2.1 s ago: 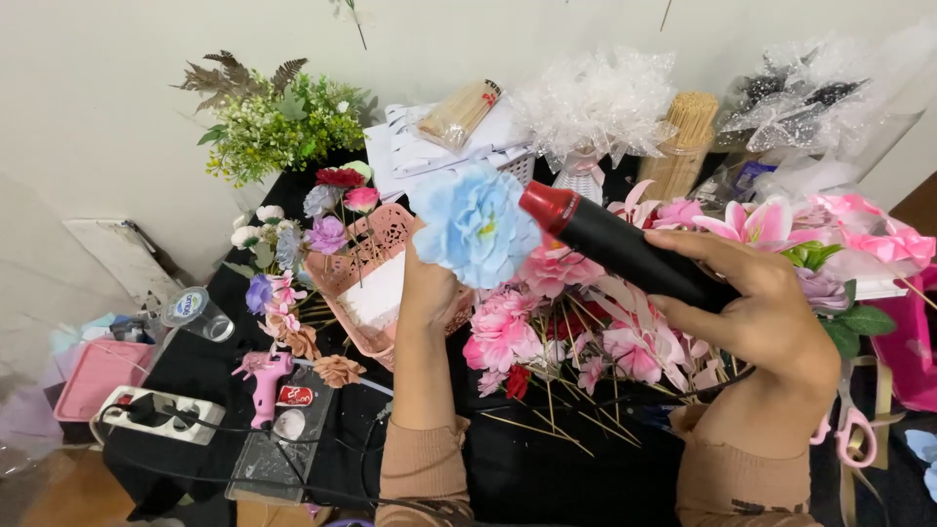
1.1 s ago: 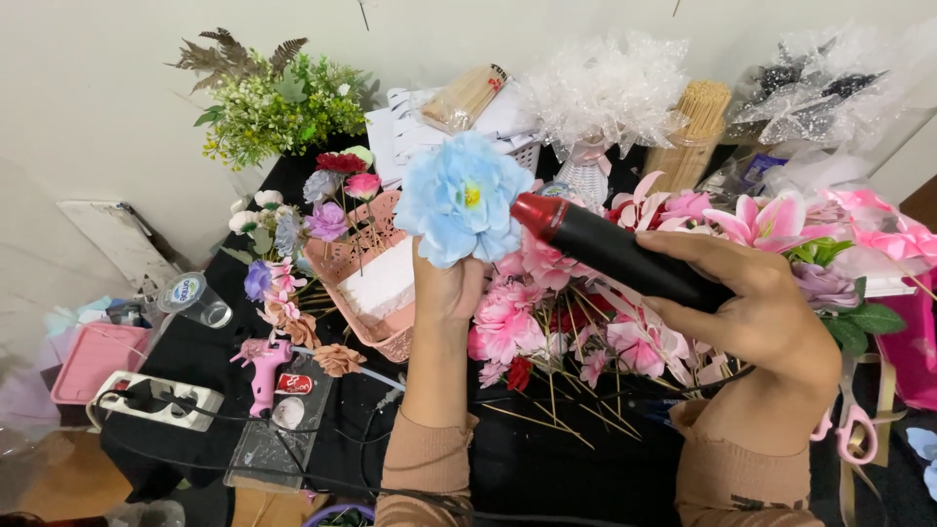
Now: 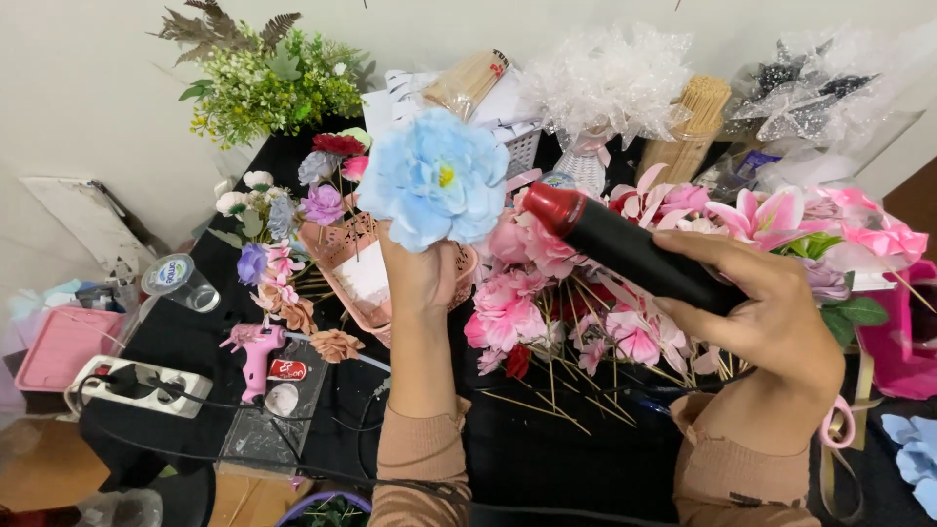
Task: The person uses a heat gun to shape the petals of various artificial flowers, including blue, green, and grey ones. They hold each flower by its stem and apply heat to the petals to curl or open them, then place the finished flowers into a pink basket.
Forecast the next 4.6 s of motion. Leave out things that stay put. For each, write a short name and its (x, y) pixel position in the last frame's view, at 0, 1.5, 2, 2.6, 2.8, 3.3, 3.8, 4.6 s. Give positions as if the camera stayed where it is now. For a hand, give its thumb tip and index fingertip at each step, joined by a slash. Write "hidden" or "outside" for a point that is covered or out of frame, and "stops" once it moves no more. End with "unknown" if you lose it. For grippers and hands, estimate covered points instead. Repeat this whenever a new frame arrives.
large light blue flower: (435, 179) (414, 372) (460, 379) (569, 423) (561, 425) (577, 430) (735, 280) (675, 207)
black heat gun with red nozzle: (632, 250) (502, 423) (523, 433) (511, 421) stops
left hand: (478, 214)/(458, 171) (460, 386)/(436, 346) (487, 393)/(461, 351) (553, 430)/(534, 381) (561, 425)/(542, 377) (569, 417)/(548, 369) (520, 389)/(516, 366) (501, 375)/(500, 362)
right hand: (663, 300)/(662, 243) (519, 468)/(506, 423) (522, 459)/(515, 428) (570, 441)/(574, 429) (574, 443)/(577, 440) (581, 447)/(594, 469) (723, 340)/(723, 334) (669, 269)/(673, 255)

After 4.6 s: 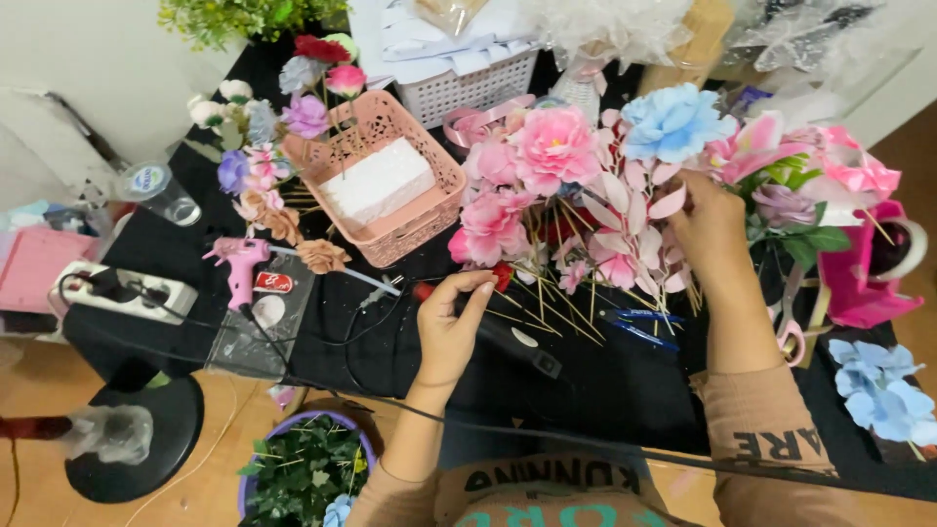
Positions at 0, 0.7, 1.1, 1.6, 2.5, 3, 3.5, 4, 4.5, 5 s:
light green rose: (340, 44) (340, 44) (340, 44) (340, 44) outside (438, 40) (431, 72) (418, 52) (521, 38) (629, 207)
dark red flower: (321, 48) (321, 48) (321, 48) (321, 48) (364, 101) (382, 130) (385, 116) (409, 155) stops
pink perforated basket: (375, 176) (375, 176) (375, 176) (375, 176) (375, 176) (375, 176) (375, 176) (375, 176) (371, 197) (381, 190)
left hand: (490, 284)/(490, 271) (396, 222)/(397, 211) (362, 161)/(361, 146) (346, 163)/(361, 162) (372, 150)/(383, 154) (405, 179)/(404, 174) (397, 155)/(389, 147) (384, 165)/(368, 138) (382, 263)/(391, 248) (474, 307)/(475, 298)
right hand: (660, 193)/(666, 179) (696, 233)/(702, 220) (607, 279)/(604, 262) (601, 288)/(592, 273) (406, 88)/(404, 63) (411, 94)/(404, 90) (417, 122)/(408, 116) (393, 104)/(383, 101) (490, 126)/(466, 103) (588, 262)/(579, 246)

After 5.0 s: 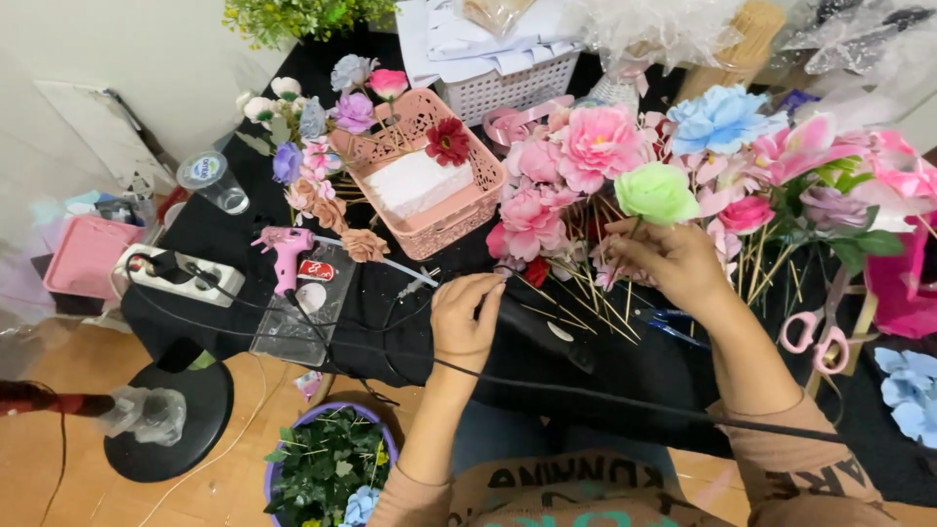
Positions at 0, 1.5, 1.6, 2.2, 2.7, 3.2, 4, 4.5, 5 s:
black heat gun with red nozzle: (539, 328) (539, 328) (539, 328) (539, 328) (539, 328) (539, 328) (539, 328) (539, 328) (516, 314)
light green rose: (656, 193) (282, 296) (259, 304) (193, 246) (282, 240) (347, 237) (386, 190) (349, 227) (426, 228)
pink perforated basket: (419, 173) (414, 164) (412, 154) (393, 92) (385, 160) (379, 155) (399, 171) (388, 163) (388, 163)
left hand: (502, 287)/(503, 278) (335, 331)/(335, 317) (325, 333)/(327, 318) (293, 283)/(306, 272) (364, 269)/(376, 278) (410, 262)/(421, 266) (436, 247)/(447, 243) (410, 269)/(423, 269) (440, 289)/(431, 263)
right hand: (614, 246)/(606, 231) (389, 216)/(394, 202) (392, 210)/(390, 194) (488, 156)/(484, 146) (473, 154)/(476, 165) (453, 125)/(439, 138) (446, 114)/(430, 112) (507, 113)/(456, 79) (539, 351)/(530, 317)

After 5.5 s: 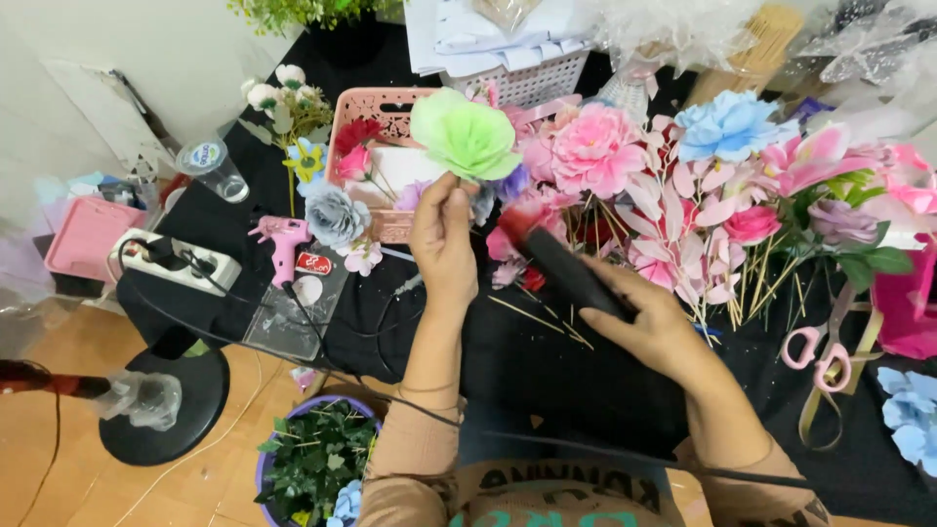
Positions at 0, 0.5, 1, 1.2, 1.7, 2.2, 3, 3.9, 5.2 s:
black heat gun with red nozzle: (571, 274) (673, 164) (604, 191) (646, 186) (664, 177) (666, 173) (662, 176) (641, 187) (652, 175)
light green rose: (464, 136) (529, 72) (509, 91) (513, 95) (527, 96) (543, 105) (538, 118) (542, 134) (527, 113)
left hand: (456, 195)/(459, 175) (497, 101)/(507, 76) (480, 91)/(492, 79) (489, 94)/(502, 76) (499, 90)/(514, 87) (511, 103)/(530, 107) (517, 116)/(539, 104) (522, 131)/(540, 136) (500, 109)/(509, 94)
right hand: (580, 314)/(581, 258) (693, 222)/(703, 139) (640, 237)/(630, 166) (679, 233)/(676, 164) (696, 225)/(698, 156) (696, 221)/(699, 150) (695, 223)/(695, 155) (685, 233)/(680, 161) (693, 224)/(695, 156)

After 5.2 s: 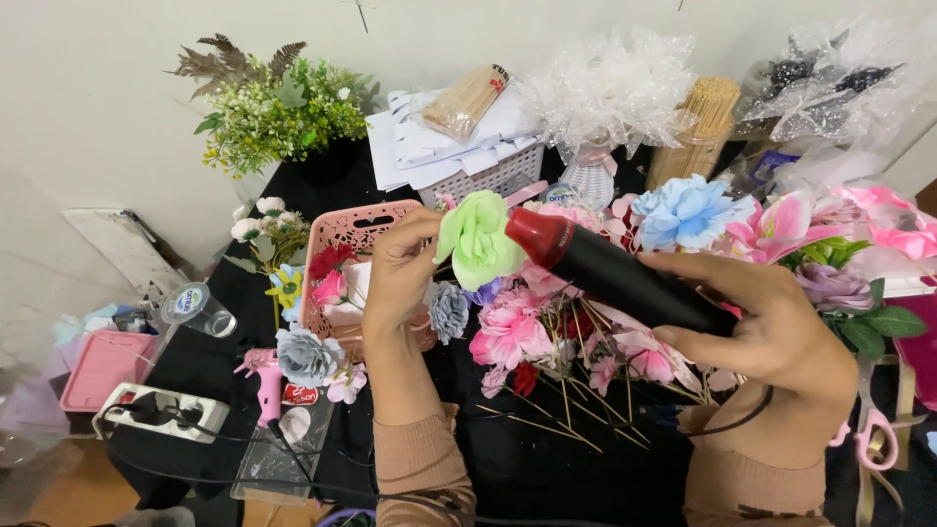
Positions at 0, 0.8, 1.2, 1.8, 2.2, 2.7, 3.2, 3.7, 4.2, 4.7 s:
black heat gun with red nozzle: (618, 275) (583, 296) (586, 298) (598, 273) (626, 268) (600, 256) (598, 257) (612, 258) (613, 263) (608, 237)
light green rose: (479, 239) (482, 239) (486, 234) (500, 237) (484, 235) (487, 241) (496, 243) (489, 226) (434, 173) (445, 168)
left hand: (451, 239)/(457, 224) (454, 237)/(455, 234) (454, 232)/(460, 227) (475, 242)/(477, 236) (453, 235)/(462, 229) (464, 237)/(473, 226) (473, 237)/(492, 239) (474, 234)/(490, 232) (431, 204)/(438, 197) (444, 203)/(440, 186)
right hand: (666, 332)/(653, 262) (633, 343)/(606, 277) (634, 348)/(608, 276) (638, 325)/(618, 254) (668, 325)/(658, 252) (638, 314)/(630, 243) (642, 315)/(631, 245) (657, 315)/(644, 244) (659, 319)/(648, 252) (641, 294)/(642, 225)

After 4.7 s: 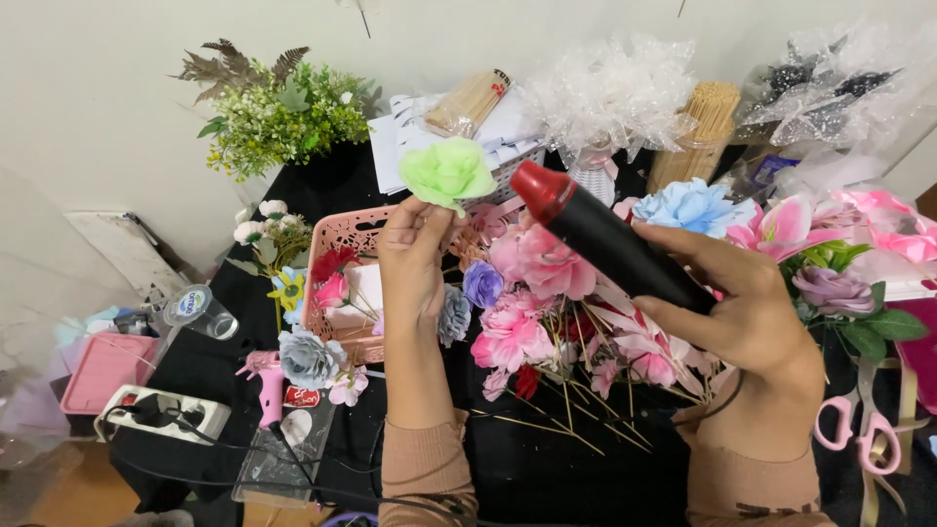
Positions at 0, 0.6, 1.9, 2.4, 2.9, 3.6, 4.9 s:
black heat gun with red nozzle: (611, 243) (595, 231) (578, 257) (573, 278) (590, 260) (590, 251) (594, 267)
light green rose: (447, 173) (459, 181) (454, 190) (455, 188) (458, 194) (460, 193) (469, 208)
left hand: (445, 208)/(442, 191) (447, 220)/(429, 193) (464, 229)/(462, 206) (456, 227)/(449, 201) (464, 231)/(466, 208) (466, 228)/(468, 203) (466, 232)/(452, 201)
right hand: (644, 300)/(645, 231) (631, 294)/(635, 227) (615, 310)/(608, 245) (618, 326)/(603, 258) (626, 313)/(618, 247) (626, 308)/(620, 240) (631, 320)/(621, 253)

